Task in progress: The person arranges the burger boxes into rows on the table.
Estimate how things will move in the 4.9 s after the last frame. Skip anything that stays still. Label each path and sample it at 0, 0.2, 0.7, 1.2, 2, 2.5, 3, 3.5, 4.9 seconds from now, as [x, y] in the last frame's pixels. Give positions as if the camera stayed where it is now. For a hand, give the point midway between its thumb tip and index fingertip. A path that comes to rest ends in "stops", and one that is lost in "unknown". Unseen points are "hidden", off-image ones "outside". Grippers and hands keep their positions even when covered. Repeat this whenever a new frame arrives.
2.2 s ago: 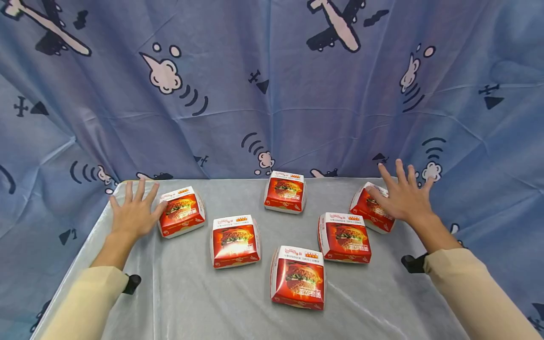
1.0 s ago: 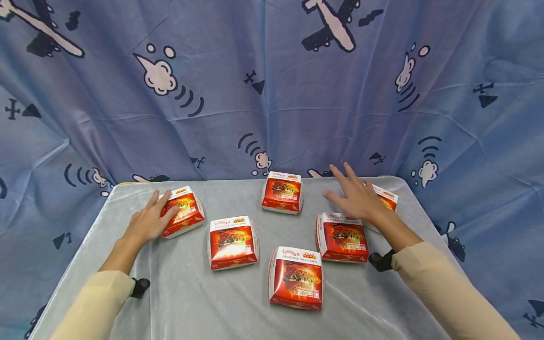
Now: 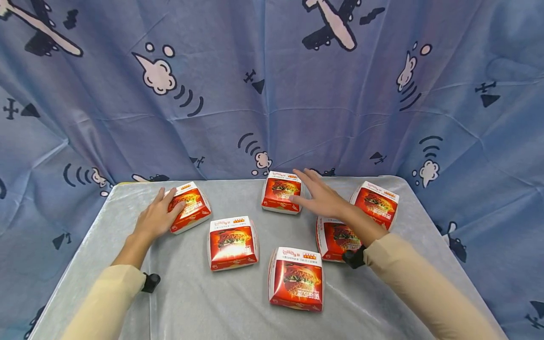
red and white burger box: [186, 208] [190, 207] [194, 204] [200, 202] [211, 200] [216, 199] [221, 199] [222, 198] [226, 200]
left hand: [189, 194] [192, 192] [196, 190] [199, 190] [208, 188] [213, 187] [218, 188] [220, 188] [221, 193]
right hand: [301, 183] [295, 183] [283, 180] [273, 185] [261, 191] [253, 194] [246, 198] [245, 205] [246, 208]

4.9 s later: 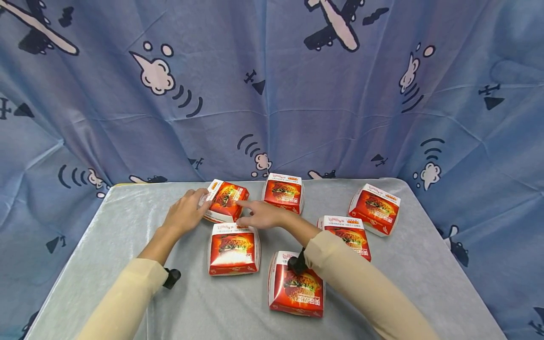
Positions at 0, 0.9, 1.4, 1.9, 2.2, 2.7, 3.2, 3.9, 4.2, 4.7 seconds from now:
right hand: [245, 210] [246, 212] [250, 207] [250, 207] [250, 208] [249, 208] [251, 207] [256, 204] stops

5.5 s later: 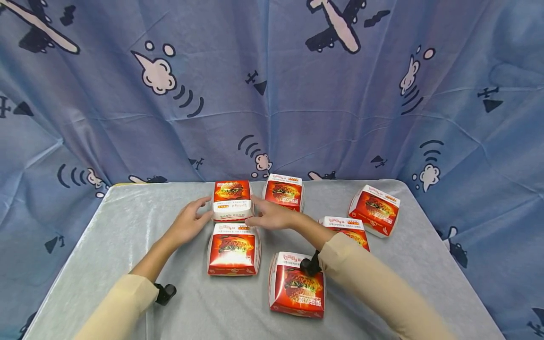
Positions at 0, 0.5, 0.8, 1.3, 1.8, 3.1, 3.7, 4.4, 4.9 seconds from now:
left hand: [221, 204] [230, 220] [234, 229] [234, 232] [236, 235] stops
right hand: [258, 206] [258, 221] [260, 228] [258, 235] [257, 239] [254, 239] [256, 237] [254, 242] [254, 243]

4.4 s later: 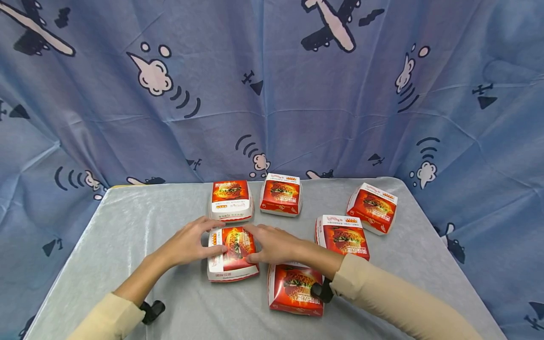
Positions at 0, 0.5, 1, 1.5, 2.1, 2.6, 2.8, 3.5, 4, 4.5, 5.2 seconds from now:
left hand: [236, 236] [237, 237] [240, 238] [239, 236] [236, 238] [235, 239] [235, 240] [233, 240] [233, 235] [260, 238] [296, 280]
right hand: [252, 241] [252, 242] [255, 242] [252, 243] [252, 241] [254, 240] [254, 240] [253, 239] [255, 234] [279, 229] [307, 247]

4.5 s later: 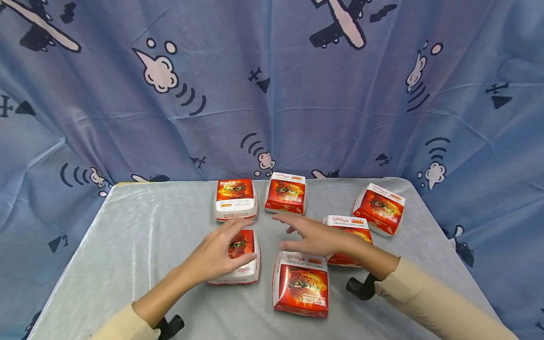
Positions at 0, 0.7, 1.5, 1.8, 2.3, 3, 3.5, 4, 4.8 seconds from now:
red and white burger box: [301, 283] [301, 283] [302, 281] [301, 275] [300, 269] [298, 263] stops
left hand: [265, 238] [302, 281] [302, 282] [301, 278] [297, 268] [294, 259] [292, 255] [299, 258] [299, 267]
right hand: [284, 230] [313, 248] [310, 251] [312, 249] [314, 247] [317, 254] [313, 247] [314, 248] [308, 233]

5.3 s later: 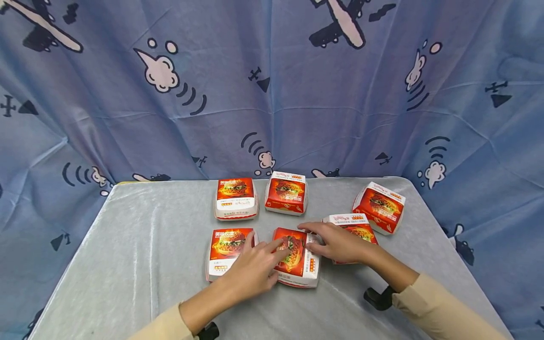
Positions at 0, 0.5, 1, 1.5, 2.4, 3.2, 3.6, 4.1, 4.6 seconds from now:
left hand: [294, 261] [290, 255] [298, 255] [297, 255] [298, 257] [294, 252] [291, 248] stops

